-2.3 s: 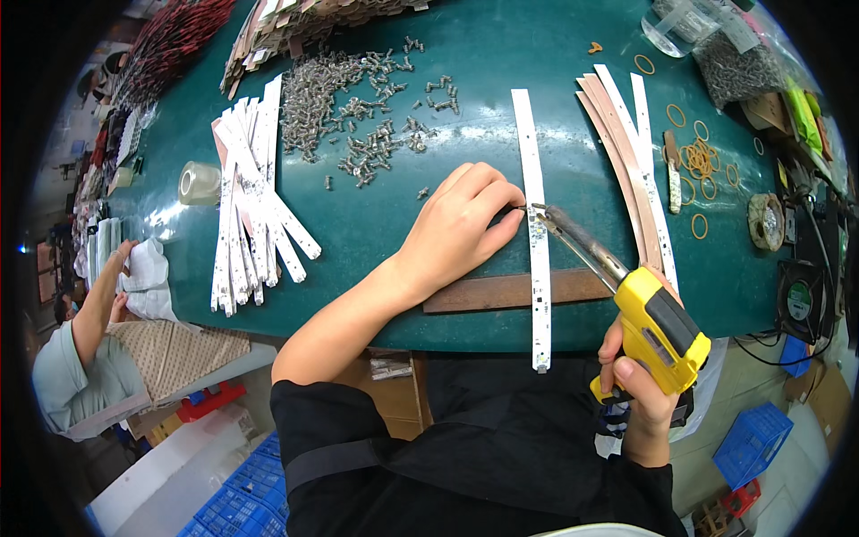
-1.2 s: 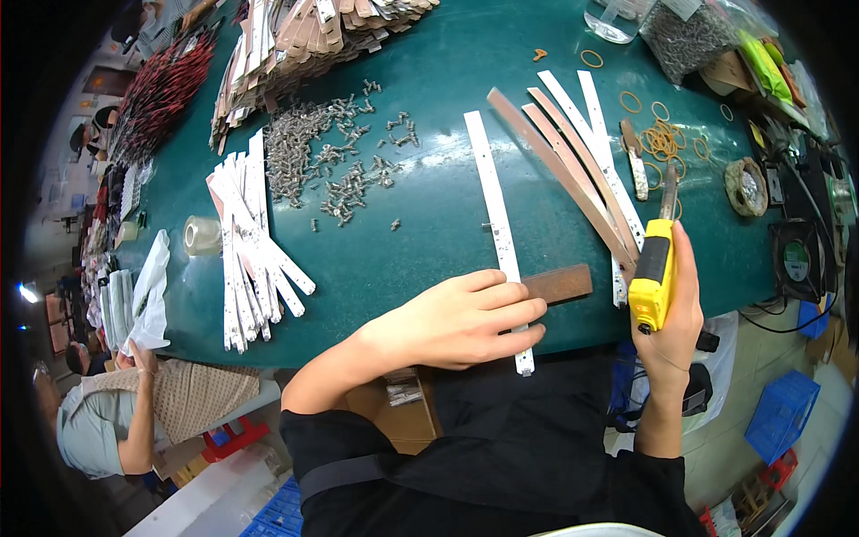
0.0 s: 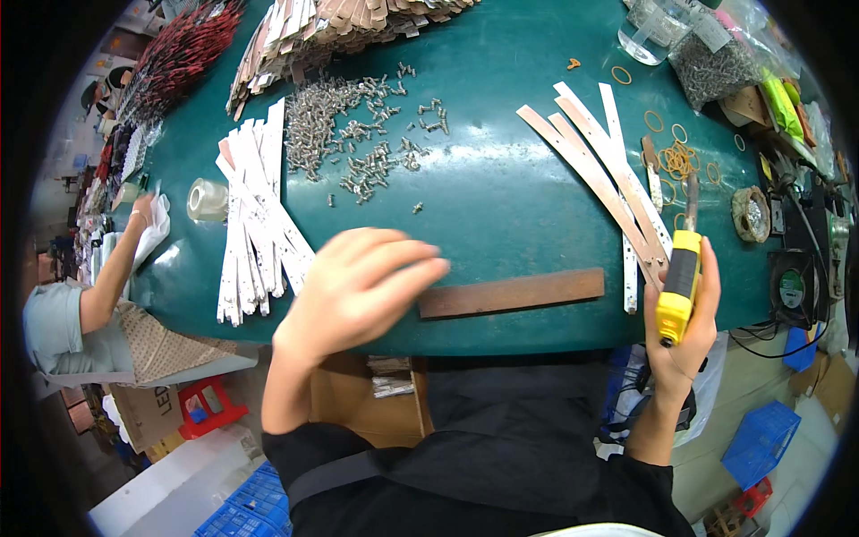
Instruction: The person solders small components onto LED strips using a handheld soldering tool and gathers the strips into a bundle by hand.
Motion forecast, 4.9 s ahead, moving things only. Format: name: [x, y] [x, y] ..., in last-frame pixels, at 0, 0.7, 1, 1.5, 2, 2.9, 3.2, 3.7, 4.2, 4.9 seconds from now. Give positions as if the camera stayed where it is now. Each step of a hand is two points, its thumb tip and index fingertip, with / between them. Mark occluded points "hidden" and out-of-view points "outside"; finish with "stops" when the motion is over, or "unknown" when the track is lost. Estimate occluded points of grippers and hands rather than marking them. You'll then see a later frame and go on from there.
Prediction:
yellow soldering gun: [680, 279] [762, 353] [725, 334] [704, 331] [683, 324] [632, 273] [630, 271] [629, 271] [617, 286] [615, 307]
white LED strip: hidden [577, 221] [515, 242] [509, 242] [509, 242] [507, 235] [511, 226] stops
small metal spring component: hidden hidden hidden hidden hidden [430, 179] [427, 174] [410, 169] [519, 292] [532, 309]
left hand: [402, 279]/[436, 261] [551, 210]/[576, 203] [509, 254]/[535, 238] [421, 158]/[418, 145] [415, 155]/[413, 143] [423, 177]/[423, 167] [421, 180]/[418, 171] [406, 172]/[404, 161] [514, 304]/[516, 274] [527, 318]/[531, 299]
right hand: [656, 286]/[707, 243] [732, 354]/[759, 311] [688, 349]/[712, 286] [664, 355]/[688, 281] [643, 347]/[681, 264] [617, 312]/[584, 269] [614, 309]/[581, 267] [604, 312]/[580, 256] [556, 331]/[604, 226] [548, 346]/[619, 236]

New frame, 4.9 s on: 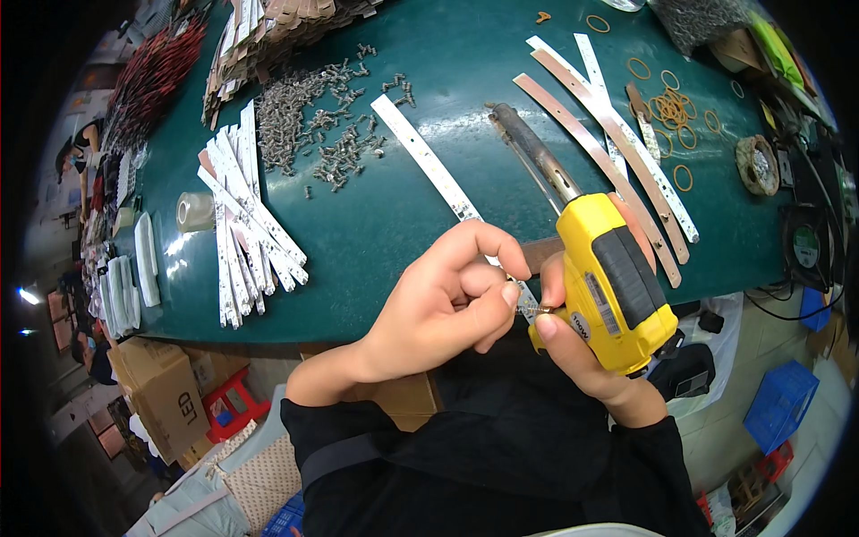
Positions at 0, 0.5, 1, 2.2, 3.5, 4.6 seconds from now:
yellow soldering gun: [608, 275] [625, 273] [661, 249] [754, 296] [683, 251] [642, 223]
white LED strip: [464, 211] [464, 211] [464, 211] [522, 213] stops
small metal spring component: [515, 283] [540, 302] [526, 281] hidden [514, 236] [508, 198]
left hand: [510, 293]/[513, 272] [519, 313]/[526, 283] [518, 287]/[526, 256] [566, 289]/[580, 273] [506, 237]/[512, 221] [492, 204]/[499, 193]
right hand: [537, 322]/[606, 194] [545, 312]/[612, 195] [596, 284]/[632, 193] [722, 322]/[737, 248] [644, 297]/[641, 200] [625, 265]/[594, 197]

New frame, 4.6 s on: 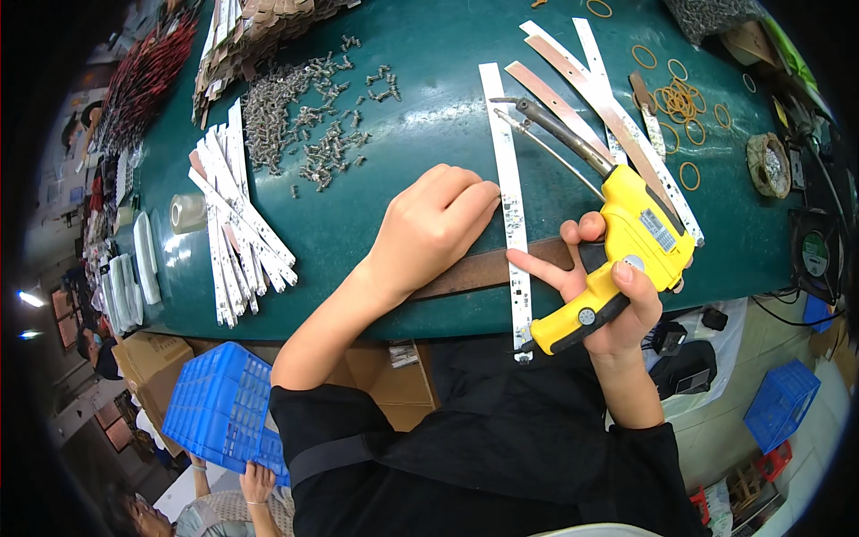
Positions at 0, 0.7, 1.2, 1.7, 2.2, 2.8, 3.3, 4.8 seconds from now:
yellow soldering gun: [644, 228] [645, 229] [665, 238] [659, 308] [653, 308] [664, 301] [666, 292] [712, 235]
right hand: [623, 274]/[593, 197] [617, 278]/[595, 196] [642, 289]/[615, 211] [624, 356]/[646, 238] [611, 356]/[633, 242] [624, 352]/[647, 233] [628, 346]/[645, 228] [689, 249]/[739, 195]

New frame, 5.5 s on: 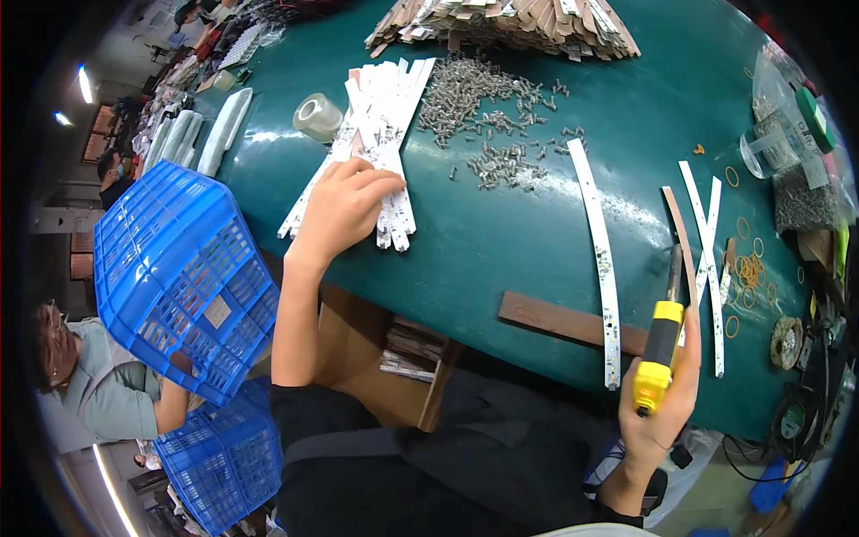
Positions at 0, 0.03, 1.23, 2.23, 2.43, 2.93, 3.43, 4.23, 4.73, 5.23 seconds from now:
yellow soldering gun: [659, 352] [669, 355] [731, 400] [735, 404] [733, 393] [725, 377] [698, 369] [709, 364] [695, 384] [707, 339]
white LED strip: [601, 255] [601, 255] [610, 255] [621, 278] stops
small metal spring component: hidden hidden hidden hidden hidden [594, 217] [652, 369] hidden hidden [590, 271]
left hand: [384, 200]/[403, 190] [385, 195]/[401, 183] [596, 290]/[608, 289] [635, 204]/[638, 194] [577, 164]/[584, 154] [586, 221]/[590, 204] [630, 362]/[654, 350] [565, 238]/[560, 224] [656, 386]/[659, 358] [592, 266]/[597, 266]
right hand: [644, 368]/[692, 313] [650, 371]/[701, 318] [695, 404]/[745, 357] [700, 410]/[748, 359] [702, 404]/[738, 347] [691, 393]/[724, 334] [646, 372]/[724, 317] [666, 372]/[725, 321] [649, 383]/[729, 341] [694, 371]/[687, 311]

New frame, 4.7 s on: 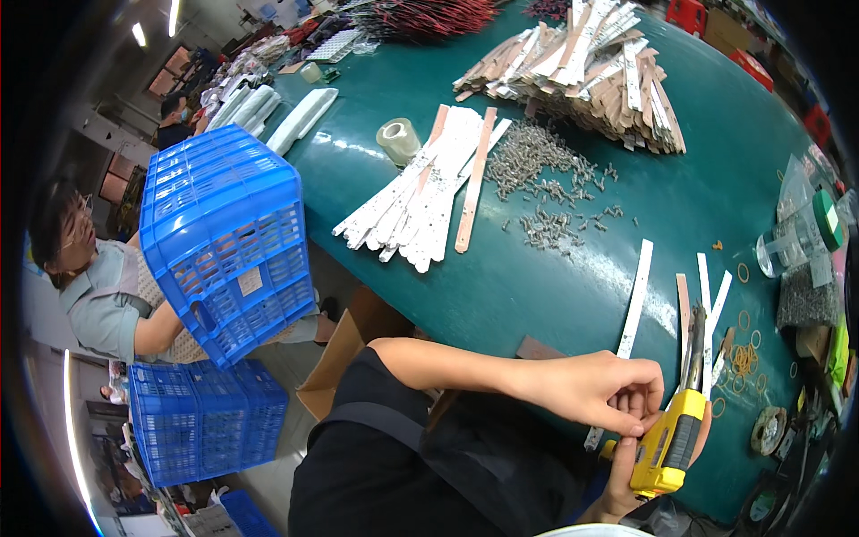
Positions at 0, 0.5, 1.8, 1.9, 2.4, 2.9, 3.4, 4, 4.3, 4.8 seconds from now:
yellow soldering gun: [674, 438] [691, 404] [685, 407] stops
small metal spring component: hidden [599, 329] [606, 319] [609, 323] [615, 332] stops
left hand: [638, 432]/[645, 410] [601, 325]/[605, 326] [606, 318]/[609, 313] [603, 322]/[609, 315] [607, 329]/[616, 325] stops
right hand: [633, 431]/[709, 404] [675, 430]/[677, 378] [659, 427]/[667, 382] [662, 429]/[665, 384] [663, 429]/[660, 387] [662, 430]/[660, 388] [662, 430]/[659, 391] [662, 430]/[660, 392] [661, 430]/[661, 389] [659, 430]/[664, 386]

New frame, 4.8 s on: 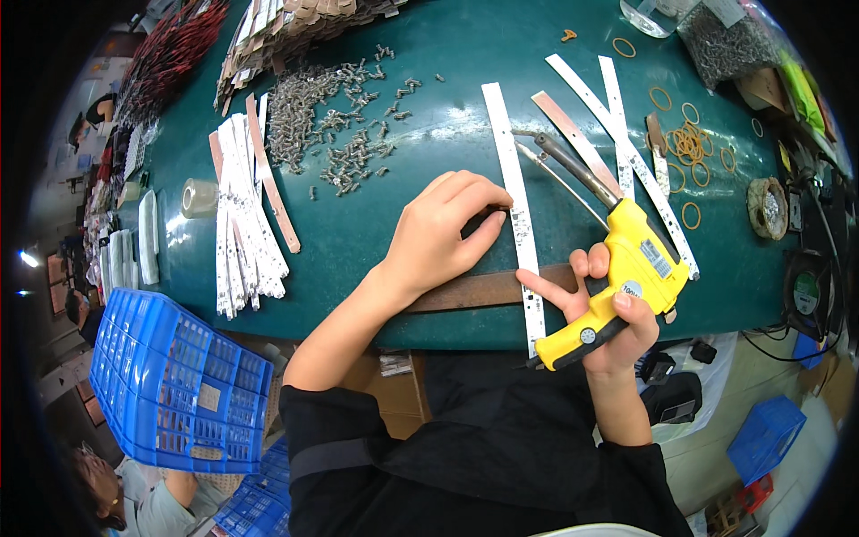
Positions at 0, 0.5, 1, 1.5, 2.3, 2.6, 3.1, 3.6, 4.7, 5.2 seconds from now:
yellow soldering gun: [644, 256] [648, 254] [665, 318] [655, 316] [670, 322] [662, 318] [698, 315] [723, 298] [637, 296] [593, 311]
white LED strip: [521, 222] [523, 224] [525, 226] [525, 226] [525, 226] [525, 226] [525, 226] [525, 226] [280, 154] hidden
white LED strip: [634, 154] [634, 154] [634, 154] [634, 154] [634, 154] [634, 154] [634, 154] [634, 154] [568, 153] [519, 192]
left hand: [494, 214]/[503, 203] [495, 217]/[505, 210] [497, 216]/[499, 197] [499, 217]/[498, 205] [499, 216]/[498, 204] [498, 216]/[499, 202] [499, 215]/[500, 203] [504, 250]/[512, 228] [307, 228]/[299, 219] [306, 189]/[304, 177]
right hand: [625, 306]/[601, 242] [630, 303]/[602, 237] [631, 360]/[654, 254] [618, 362]/[641, 258] [630, 363]/[657, 256] [625, 363]/[649, 257] [661, 356]/[683, 247] [685, 296]/[753, 256] [619, 301]/[675, 247] [559, 334]/[623, 258]

